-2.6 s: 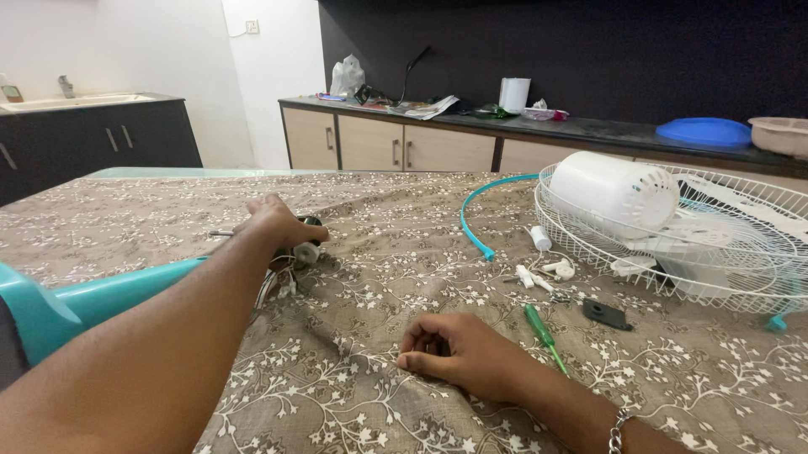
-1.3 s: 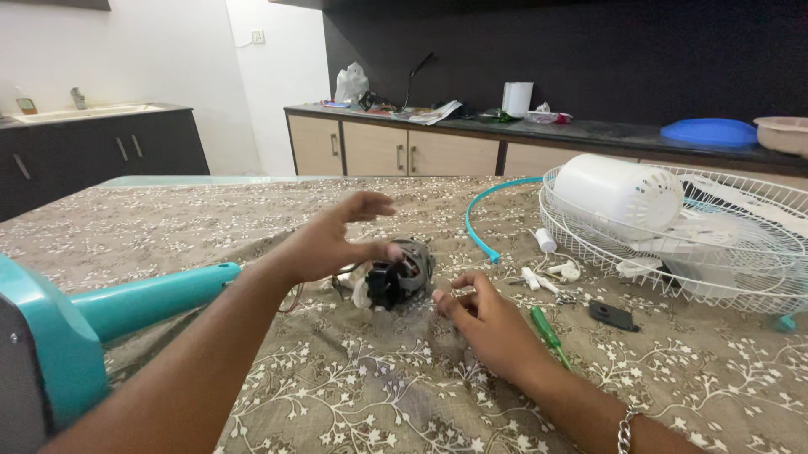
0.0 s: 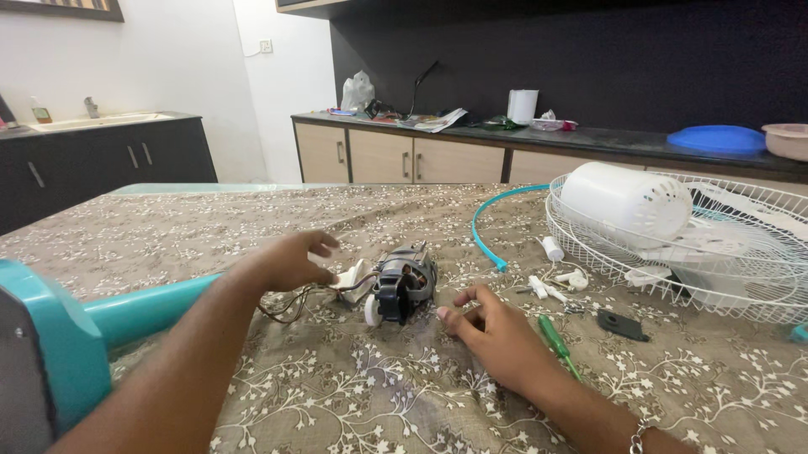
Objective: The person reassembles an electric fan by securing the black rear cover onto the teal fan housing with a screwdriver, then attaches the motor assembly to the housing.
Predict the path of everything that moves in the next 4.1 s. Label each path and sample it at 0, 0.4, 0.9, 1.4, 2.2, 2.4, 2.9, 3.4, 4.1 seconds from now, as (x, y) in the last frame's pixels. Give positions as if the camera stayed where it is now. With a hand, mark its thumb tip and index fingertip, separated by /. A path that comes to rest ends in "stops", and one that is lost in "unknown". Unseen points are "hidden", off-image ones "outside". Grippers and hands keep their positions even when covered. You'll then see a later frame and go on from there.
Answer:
black plastic gearbox cover: (621, 325) (621, 325) (621, 325) (621, 325) (621, 325) (621, 325) (622, 323) (623, 321) (422, 295)
left hand: (337, 279)/(336, 246) (419, 252)/(378, 255) (383, 292)/(388, 232) (369, 312)/(360, 261) (381, 329)/(375, 272) (394, 326)/(373, 262) (378, 291)/(363, 260) (389, 273)/(374, 264) (356, 256)/(358, 264)
right hand: (443, 312)/(460, 307) (443, 315)/(458, 309) (445, 315)/(459, 310) (455, 277)/(452, 266) (419, 293)/(436, 268) (419, 288)/(435, 262) (490, 292)/(497, 284) (612, 330)/(620, 314) (428, 277)/(423, 279)

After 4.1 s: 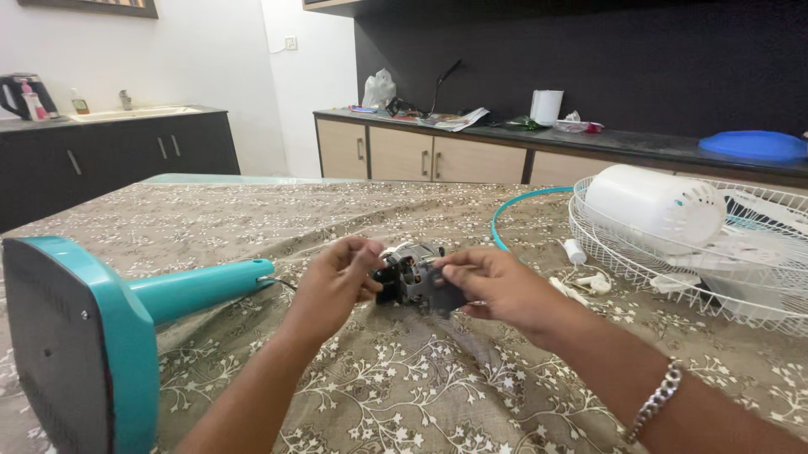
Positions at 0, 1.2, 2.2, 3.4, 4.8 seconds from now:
black plastic gearbox cover: (443, 289) (480, 321) stops
white plastic shaft: (574, 295) hidden (591, 276) (461, 267) (443, 289)
small white plastic gear: (600, 285) hidden (597, 279) (413, 261) (448, 288)
left hand: (376, 247)/(378, 256) (488, 291)/(487, 276) (477, 296)/(471, 283) (419, 274)/(414, 252) (451, 305)/(442, 279)
right hand: (447, 272)/(442, 274) (566, 294)/(570, 286) (597, 289)/(612, 283) (476, 294)/(475, 263) (490, 274)/(468, 321)

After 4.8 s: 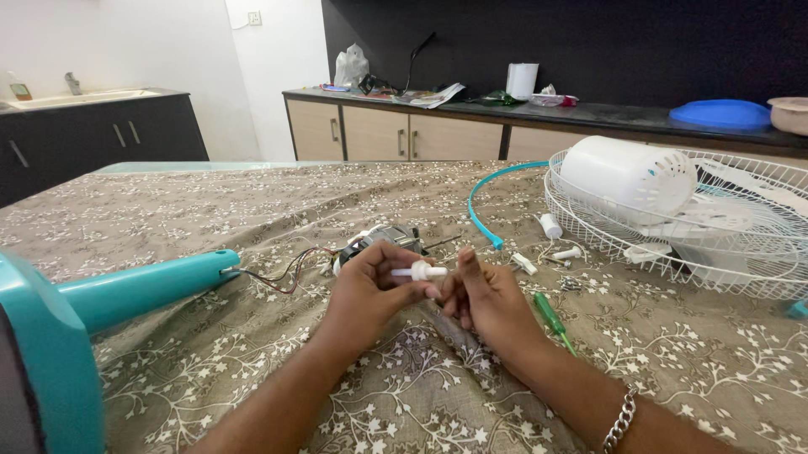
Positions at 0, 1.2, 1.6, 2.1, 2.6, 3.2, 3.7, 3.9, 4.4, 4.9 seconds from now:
grey fan motor with black gearbox: (383, 245) (382, 257) (387, 256) (384, 252) (385, 253) (385, 253) (383, 251) (379, 249) (384, 250) (392, 259)
white plastic shaft: (417, 272) (413, 264) (389, 275) (367, 270) (373, 266) (373, 269) (367, 272) stops
small white plastic gear: (420, 271) (421, 266) (397, 275) (367, 270) (374, 266) (372, 269) (365, 269) (360, 265) stops
left hand: (429, 288)/(418, 263) (338, 265)/(349, 243) (346, 279)/(352, 250) (339, 278)/(347, 255) (340, 275)/(350, 255) (340, 272)/(349, 254) (340, 280)/(352, 258) (337, 286)/(355, 253) (365, 278)/(368, 249) (356, 276)/(363, 251)
right hand: (467, 255)/(447, 304) (440, 276)/(432, 272) (418, 284)/(412, 274) (385, 283)/(380, 271) (390, 282)/(386, 268) (391, 284)/(387, 271) (376, 283)/(384, 277) (367, 281)/(380, 276) (379, 274)/(399, 277) (516, 252)/(518, 257)

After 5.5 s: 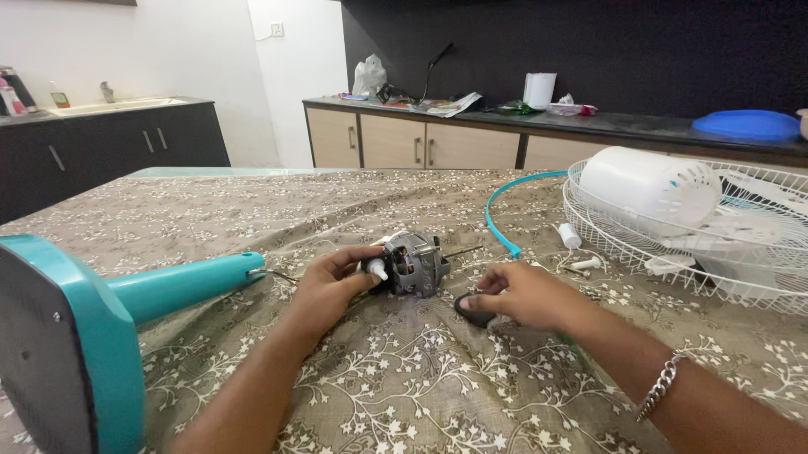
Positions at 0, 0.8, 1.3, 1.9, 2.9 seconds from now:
grey fan motor with black gearbox: (410, 265) (400, 262) (399, 258) (408, 269) (430, 268)
black plastic gearbox cover: (473, 310) (404, 289) (384, 278) (377, 277) (397, 276)
white plastic shaft: (379, 271) (381, 277) (381, 277) (379, 278) (403, 279)
left hand: (373, 283)/(381, 254) (358, 279)/(365, 247) (380, 289)/(381, 260) (380, 287)/(383, 260) (405, 288)/(403, 268)
right hand: (470, 308)/(485, 299) (410, 293)/(404, 276) (395, 289)/(396, 267) (442, 241)/(460, 233) (467, 253)/(461, 251)

